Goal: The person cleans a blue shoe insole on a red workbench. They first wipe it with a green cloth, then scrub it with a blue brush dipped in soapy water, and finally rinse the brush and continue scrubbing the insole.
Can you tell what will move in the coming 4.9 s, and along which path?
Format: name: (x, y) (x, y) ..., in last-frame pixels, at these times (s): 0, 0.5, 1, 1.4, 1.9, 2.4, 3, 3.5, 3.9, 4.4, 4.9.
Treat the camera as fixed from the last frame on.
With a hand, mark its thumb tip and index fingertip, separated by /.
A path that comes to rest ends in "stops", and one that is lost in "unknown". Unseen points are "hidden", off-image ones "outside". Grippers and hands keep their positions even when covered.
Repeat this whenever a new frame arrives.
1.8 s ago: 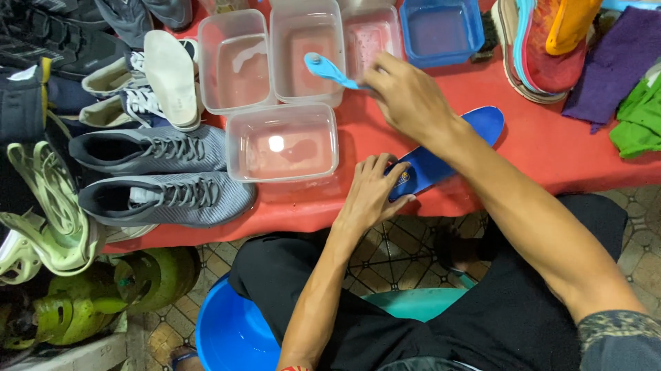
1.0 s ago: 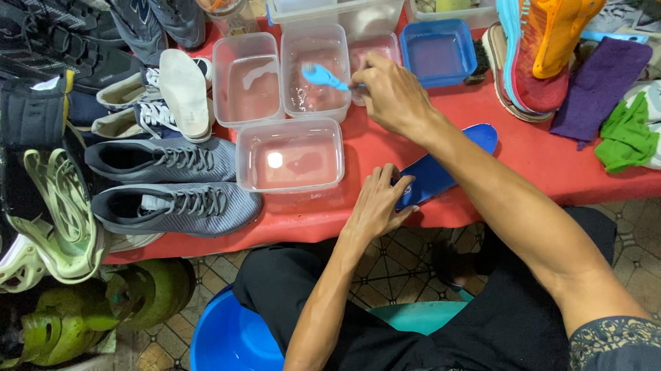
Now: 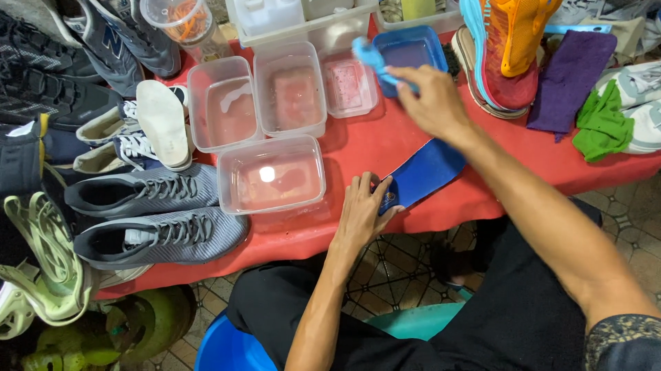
light blue long-handled brush: (398, 82) (448, 73) (437, 75) (460, 149) (475, 192) (465, 195) (470, 186) (483, 185) (481, 185) (484, 184) (476, 172)
left hand: (403, 206)/(389, 178) (405, 205)/(390, 173) (404, 203)/(390, 174) (406, 202)/(391, 176) (418, 203)/(401, 169) stops
right hand: (398, 87)/(389, 71) (443, 68)/(433, 66) (426, 74)/(422, 69) (462, 150)/(446, 135) (447, 186)/(454, 181) (427, 179)/(438, 154) (441, 172)/(447, 158) (442, 161)/(441, 155) (435, 167)/(442, 154) (433, 175)/(440, 153) (417, 175)/(420, 158)

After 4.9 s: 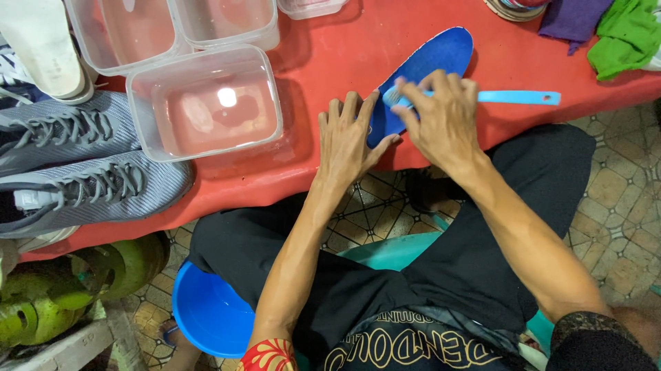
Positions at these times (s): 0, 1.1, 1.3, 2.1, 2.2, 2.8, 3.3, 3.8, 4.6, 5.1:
light blue long-handled brush: (472, 97) (507, 59) (495, 67) (517, 69) (474, 89) (525, 82) (536, 62) (521, 43) (465, 69) (460, 79)
left hand: (400, 134)/(374, 92) (400, 135)/(373, 89) (401, 135)/(372, 90) (396, 138)/(376, 91) (396, 139)/(376, 92) (395, 139)/(377, 91) (403, 132)/(375, 88) (402, 135)/(374, 90) (398, 137)/(365, 78) (395, 140)/(362, 78)
right hand: (398, 101)/(404, 77) (410, 71)/(413, 58) (410, 77)/(412, 61) (413, 95)/(422, 82) (404, 111)/(412, 98) (422, 100)/(429, 89) (430, 70)/(436, 62) (420, 54)/(431, 38) (385, 95)/(389, 81) (383, 102)/(387, 90)

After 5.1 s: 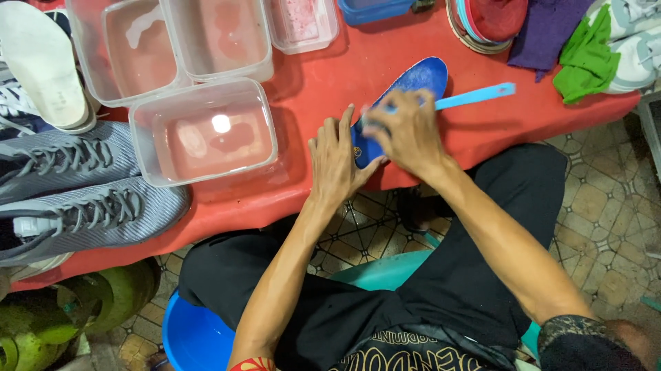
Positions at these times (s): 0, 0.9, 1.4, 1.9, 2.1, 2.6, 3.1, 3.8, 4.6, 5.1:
light blue long-handled brush: (439, 104) (489, 106) (492, 92) (498, 90) (482, 100) (453, 115) (443, 114) (459, 99) (494, 76) (490, 81)
left hand: (382, 161)/(350, 105) (387, 167)/(357, 121) (386, 166)/(356, 121) (385, 166)/(357, 121) (386, 166)/(357, 122) (386, 167)/(358, 122) (384, 167)/(358, 121) (385, 167)/(346, 103) (384, 168)/(356, 119) (384, 165)/(357, 119)
right hand: (370, 126)/(373, 115) (403, 127)/(407, 119) (412, 123)/(416, 113) (419, 122)/(424, 112) (415, 129)/(420, 121) (392, 143)/(397, 135) (378, 133)/(384, 125) (376, 117)/(381, 109) (417, 85)/(419, 74) (403, 90)/(408, 79)

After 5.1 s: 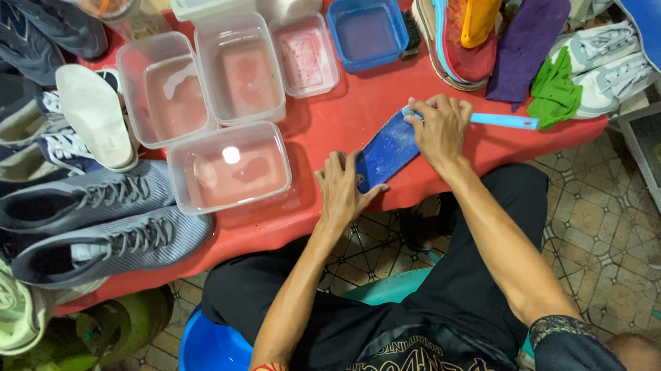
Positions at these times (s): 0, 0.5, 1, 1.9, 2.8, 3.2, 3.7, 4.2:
light blue long-handled brush: (471, 117) (473, 130) (443, 148) (450, 132) (484, 119) (463, 133) (463, 144) (490, 131)
left hand: (385, 191)/(360, 152) (383, 190)/(359, 156) (386, 194)/(358, 157) (383, 198)/(354, 136) (382, 197)/(361, 152) stops
right hand: (398, 126)/(402, 118) (411, 151)/(413, 142) (394, 168)/(396, 163) (382, 145)/(386, 137) (416, 140)/(420, 133) (415, 155)/(415, 148) (408, 166)/(409, 159) (425, 138)/(424, 129)

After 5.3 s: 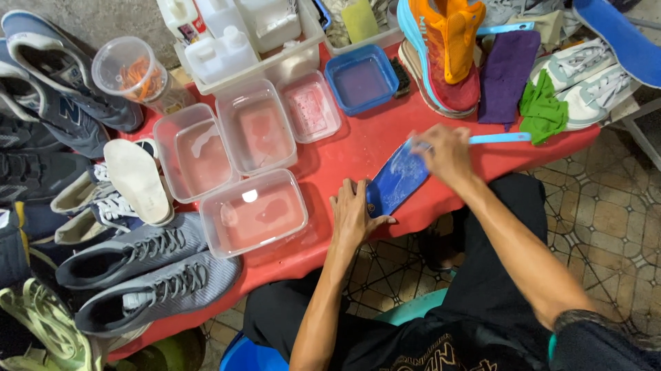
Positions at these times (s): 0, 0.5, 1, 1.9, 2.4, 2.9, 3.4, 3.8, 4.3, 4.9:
light blue long-handled brush: (470, 139) (440, 164) (422, 172) (452, 174) (454, 180) (450, 187) (442, 192) (447, 173) (431, 170) (464, 147)
right hand: (410, 152)/(414, 145) (390, 178)/(390, 172) (375, 193)/(374, 184) (397, 197)/(398, 188) (403, 199)/(403, 192) (404, 203)/(402, 197) (392, 208)/(391, 202) (389, 183)/(390, 173) (383, 184)/(383, 178) (411, 158)/(412, 151)

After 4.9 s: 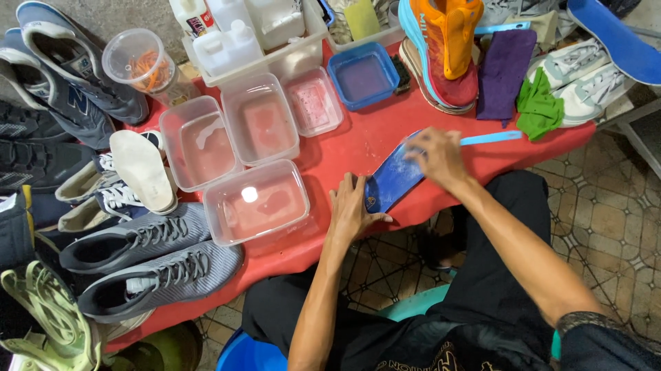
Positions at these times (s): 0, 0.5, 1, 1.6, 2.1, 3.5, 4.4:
light blue long-handled brush: (462, 141) (449, 142) (461, 146) (460, 156) (466, 161) (471, 141) (459, 141)
right hand: (410, 153)/(411, 145) (400, 155)/(400, 148) (413, 162)/(412, 154) (415, 178)/(415, 171) (422, 176)/(420, 172) (420, 154)/(420, 146) (394, 161)/(397, 155)

